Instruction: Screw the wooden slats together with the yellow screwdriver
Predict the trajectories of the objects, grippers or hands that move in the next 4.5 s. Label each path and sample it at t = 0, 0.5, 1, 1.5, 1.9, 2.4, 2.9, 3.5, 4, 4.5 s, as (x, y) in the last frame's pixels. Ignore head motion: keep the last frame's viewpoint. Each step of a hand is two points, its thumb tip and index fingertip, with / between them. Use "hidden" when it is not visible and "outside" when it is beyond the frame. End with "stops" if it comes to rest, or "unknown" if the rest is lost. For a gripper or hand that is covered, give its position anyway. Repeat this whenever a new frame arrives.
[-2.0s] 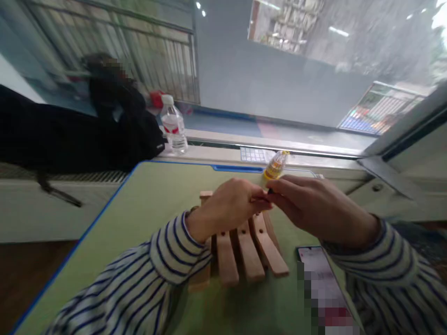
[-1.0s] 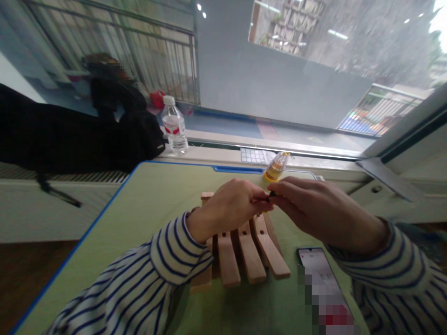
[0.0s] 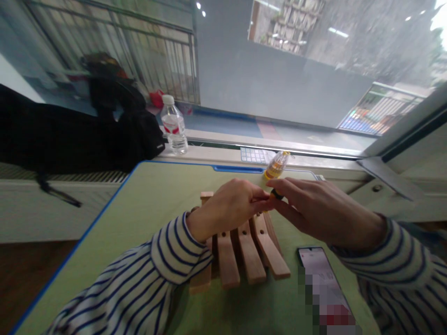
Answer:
right hand: (273, 206)/(276, 199) (271, 199)/(277, 199) (270, 197)/(281, 198) (276, 200)/(276, 197) (272, 198)/(280, 202) (278, 200)/(274, 194) (272, 199)/(278, 201) stops

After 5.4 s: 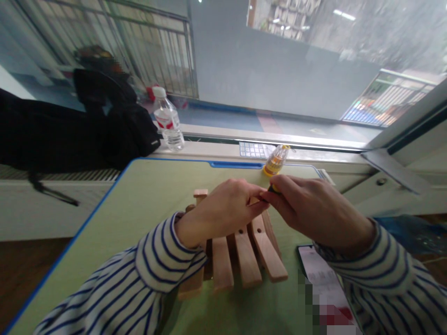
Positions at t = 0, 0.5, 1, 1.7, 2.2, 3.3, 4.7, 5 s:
right hand: (268, 198)/(279, 199) (269, 200)/(271, 198) (264, 198)/(277, 200) (274, 200)/(265, 193) (269, 198)/(273, 200) (269, 199)/(275, 200) (266, 199)/(277, 202) (266, 198)/(271, 197)

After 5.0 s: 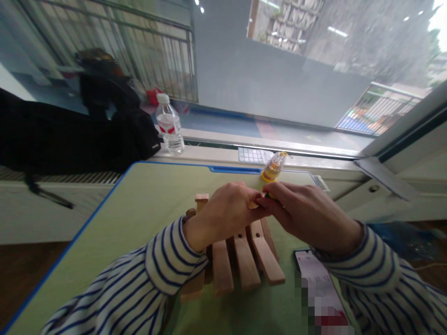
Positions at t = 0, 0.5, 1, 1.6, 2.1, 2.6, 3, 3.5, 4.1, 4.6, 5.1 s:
yellow and black screwdriver: (267, 195) (269, 197) (271, 196) (270, 196) (270, 203) (262, 209) (267, 206) (259, 210) (261, 208) (263, 210) (266, 199)
left hand: (271, 211)/(264, 212) (270, 210)/(262, 215) (270, 214)/(269, 211) (267, 208)/(269, 206) (260, 211)/(269, 203) (252, 205)/(266, 201) (257, 200)/(262, 200) (256, 200)/(256, 208) (259, 199)/(256, 207) (258, 208)/(264, 202) (265, 211)/(264, 211)
right hand: (267, 204)/(271, 202) (268, 208)/(273, 205) (266, 207)/(272, 203) (271, 205)/(275, 205) (267, 204)/(274, 203) (264, 204)/(273, 208) (268, 208)/(271, 206) (264, 209)/(267, 211) (264, 199)/(273, 204) (267, 200)/(275, 205) (265, 203)/(270, 203)

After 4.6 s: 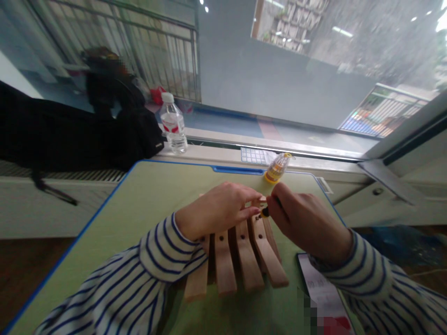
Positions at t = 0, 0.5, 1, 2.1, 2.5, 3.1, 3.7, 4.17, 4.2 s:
yellow and black screwdriver: (266, 211) (269, 201) (268, 202) (271, 197) (272, 196) (274, 196) (280, 194) (274, 196) (274, 196)
left hand: (261, 210)/(267, 203) (268, 212)/(267, 212) (268, 212)/(263, 213) (271, 210)/(270, 213) (272, 211)/(273, 210) (271, 209)/(271, 212) (271, 208)/(273, 207) stops
right hand: (270, 201)/(278, 206) (269, 204)/(273, 205) (266, 206)/(273, 209) (271, 205)/(273, 205) (268, 200)/(276, 203) (273, 207)/(275, 201) (274, 202)/(279, 196) (273, 204)/(280, 205) (272, 204)/(281, 205)

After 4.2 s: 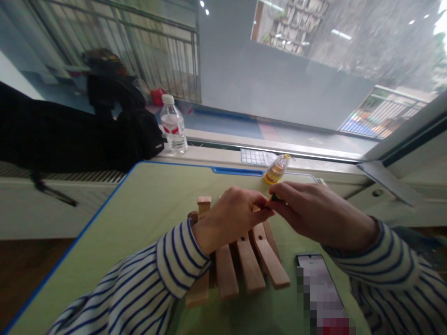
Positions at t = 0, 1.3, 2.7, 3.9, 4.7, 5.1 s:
yellow and black screwdriver: (275, 198) (275, 200) (271, 206) stops
left hand: (273, 210)/(272, 210) (271, 213)/(273, 213) (252, 209)/(256, 190) (242, 206)/(249, 202) (272, 221)/(269, 216) (272, 219)/(271, 210)
right hand: (273, 207)/(281, 207) (273, 207)/(281, 206) (268, 209)/(277, 208) (272, 216)/(271, 213) (274, 217)/(275, 215) (273, 214)/(276, 211)

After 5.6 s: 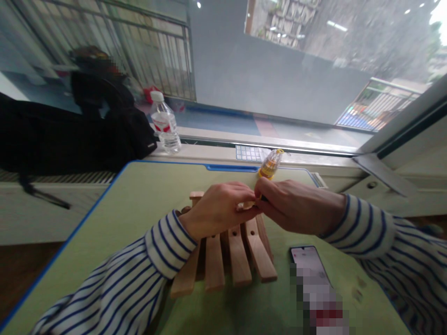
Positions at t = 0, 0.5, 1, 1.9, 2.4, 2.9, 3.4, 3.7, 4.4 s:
right hand: (259, 205)/(264, 204) (259, 204)/(262, 200) (256, 195)/(260, 195) (265, 203)/(265, 205) (262, 204)/(265, 205) (258, 201)/(265, 200) (266, 203)/(266, 201) (266, 203)/(266, 203) (261, 201)/(267, 201)

